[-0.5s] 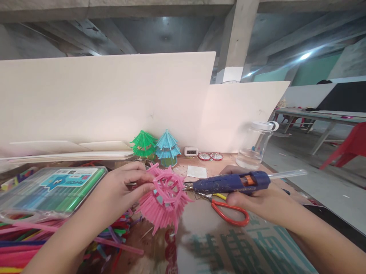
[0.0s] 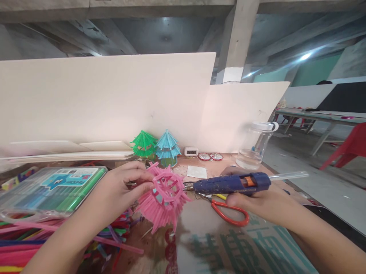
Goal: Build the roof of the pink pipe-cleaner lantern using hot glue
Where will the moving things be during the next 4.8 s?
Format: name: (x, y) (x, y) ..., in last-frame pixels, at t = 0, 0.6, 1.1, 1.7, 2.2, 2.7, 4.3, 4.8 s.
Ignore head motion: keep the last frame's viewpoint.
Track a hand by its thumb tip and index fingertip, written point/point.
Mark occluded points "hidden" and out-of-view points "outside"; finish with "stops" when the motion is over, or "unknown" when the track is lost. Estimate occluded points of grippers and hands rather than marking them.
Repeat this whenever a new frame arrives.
pink pipe-cleaner lantern: (164, 199) (164, 198) (164, 199) (164, 200) (165, 200) (164, 200) (201, 217) (201, 217)
blue hot glue gun: (236, 183) (237, 182) (237, 182) (236, 182) (237, 183) (237, 182) (205, 164) (208, 165)
short pink pipe-cleaner piece: hidden hidden hidden hidden hidden hidden (169, 186) (201, 182)
left hand: (153, 181)/(154, 187) (154, 180)/(153, 187) (153, 181)/(153, 189) (154, 181)/(155, 190) (155, 182)/(156, 189) (154, 181)/(155, 189) (166, 197)/(170, 202) (189, 185)/(193, 186)
right hand: (220, 197)/(228, 194) (222, 192)/(228, 197) (223, 195)/(221, 199) (220, 192)/(218, 189) (221, 192)/(226, 192) (221, 190)/(227, 193) (213, 169)/(213, 165) (224, 176)/(218, 174)

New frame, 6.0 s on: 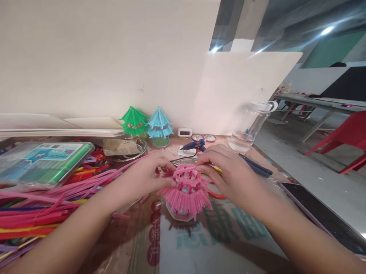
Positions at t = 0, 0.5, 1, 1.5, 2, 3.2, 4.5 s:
pink pipe-cleaner lantern: (185, 193) (185, 193) (185, 193) (186, 193) (186, 192) (176, 206) (173, 205)
left hand: (174, 180)/(177, 178) (172, 178)/(177, 179) (178, 168)/(169, 182) (176, 170)/(173, 180) (176, 167)/(180, 164) (179, 177)/(185, 184) (157, 191)/(168, 175)
right hand: (197, 163)/(197, 171) (196, 165)/(197, 171) (196, 165)/(195, 172) (199, 163)/(194, 168) (198, 174)/(194, 173) (182, 195)/(184, 199) (184, 178)/(177, 179)

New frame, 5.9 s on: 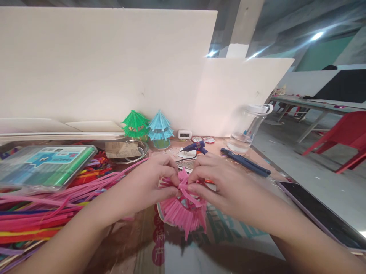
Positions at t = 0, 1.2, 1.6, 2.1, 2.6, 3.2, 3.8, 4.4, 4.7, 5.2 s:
pink pipe-cleaner lantern: (184, 204) (184, 203) (183, 202) (181, 198) (178, 196) (179, 197) (178, 197) (184, 194) stops
short pink pipe-cleaner piece: hidden hidden hidden hidden hidden hidden hidden (148, 199) (148, 199) (162, 187)
left hand: (180, 189)/(179, 192) (180, 189)/(179, 193) (179, 188)/(177, 194) (173, 183)/(172, 185) (168, 167)/(173, 167) (179, 175)/(190, 179) (173, 172)/(181, 171) (156, 162)/(157, 166) (143, 194)/(142, 199) (146, 191)/(147, 194)
right hand: (186, 187)/(193, 195) (190, 186)/(187, 193) (190, 185)/(187, 195) (204, 168)/(197, 171) (196, 180)/(190, 185) (189, 186)/(187, 190) (190, 185)/(189, 190) (198, 170)/(195, 175) (204, 158)/(201, 162) (208, 152)/(203, 157)

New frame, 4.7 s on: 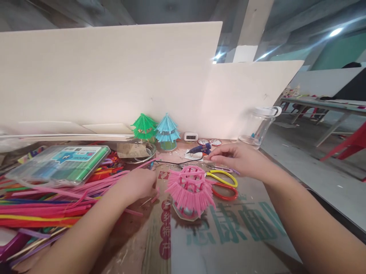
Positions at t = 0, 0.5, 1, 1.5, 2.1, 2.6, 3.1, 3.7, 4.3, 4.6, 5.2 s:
short pink pipe-cleaner piece: (156, 198) (169, 186) (189, 168) (190, 171) (190, 167) (212, 143) (219, 170) (226, 202) stops
long pink pipe cleaner: hidden hidden hidden hidden hidden hidden hidden (136, 168) (144, 159) (135, 144) (203, 189)
left hand: (151, 192)/(150, 196) (154, 189)/(154, 192) (180, 167)/(179, 170) (190, 173)/(195, 171) (181, 169)/(185, 170) (176, 172)/(175, 160) (185, 185)/(186, 175) (146, 157)/(149, 156) (141, 161)/(140, 168) (140, 132)/(141, 138) (215, 193)/(209, 207)
right hand: (210, 159)/(207, 163) (214, 153)/(209, 158) (199, 167)/(190, 162) (198, 172)/(188, 170) (204, 172)/(192, 169) (222, 147)/(222, 154) (225, 154)/(227, 163) (229, 140)/(224, 146) (229, 143)/(219, 144) (229, 143)/(218, 145) (200, 180)/(196, 196)

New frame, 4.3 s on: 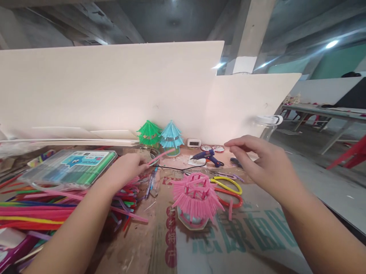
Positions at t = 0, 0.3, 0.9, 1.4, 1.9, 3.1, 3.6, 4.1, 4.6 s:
long pink pipe cleaner: (150, 164) (144, 148) (211, 192) (242, 146) (224, 156) (251, 183) (263, 196) (271, 199) hidden
left hand: (147, 165)/(146, 172) (150, 138)/(149, 143) (222, 197)/(216, 211) (185, 192)/(193, 167) unknown
right hand: (234, 149)/(224, 150) (234, 149)/(223, 151) (208, 184)/(205, 199) (241, 149)/(228, 151) (227, 156)/(215, 158) (209, 178)/(199, 178) (209, 183)/(193, 179) (213, 181)/(198, 179) (220, 178)/(207, 182)

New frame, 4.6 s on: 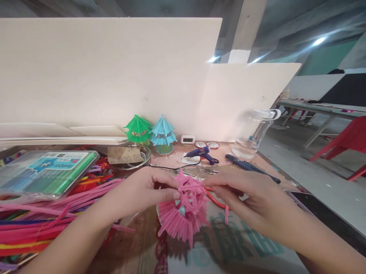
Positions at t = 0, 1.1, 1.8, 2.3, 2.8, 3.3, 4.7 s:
pink pipe-cleaner lantern: (183, 207) (184, 208) (183, 206) (181, 204) (179, 202) (174, 201) (174, 201)
left hand: (181, 195)/(185, 201) (181, 190)/(172, 205) (183, 186)/(173, 200) (179, 184)/(171, 198) (179, 182)/(176, 197) (162, 171)/(158, 177) (177, 173)/(177, 184)
right hand: (217, 185)/(201, 189) (212, 198)/(198, 201) (211, 196)/(207, 204) (205, 193)/(202, 196) (201, 189)/(199, 193) (212, 183)/(208, 188) (198, 165)/(190, 162)

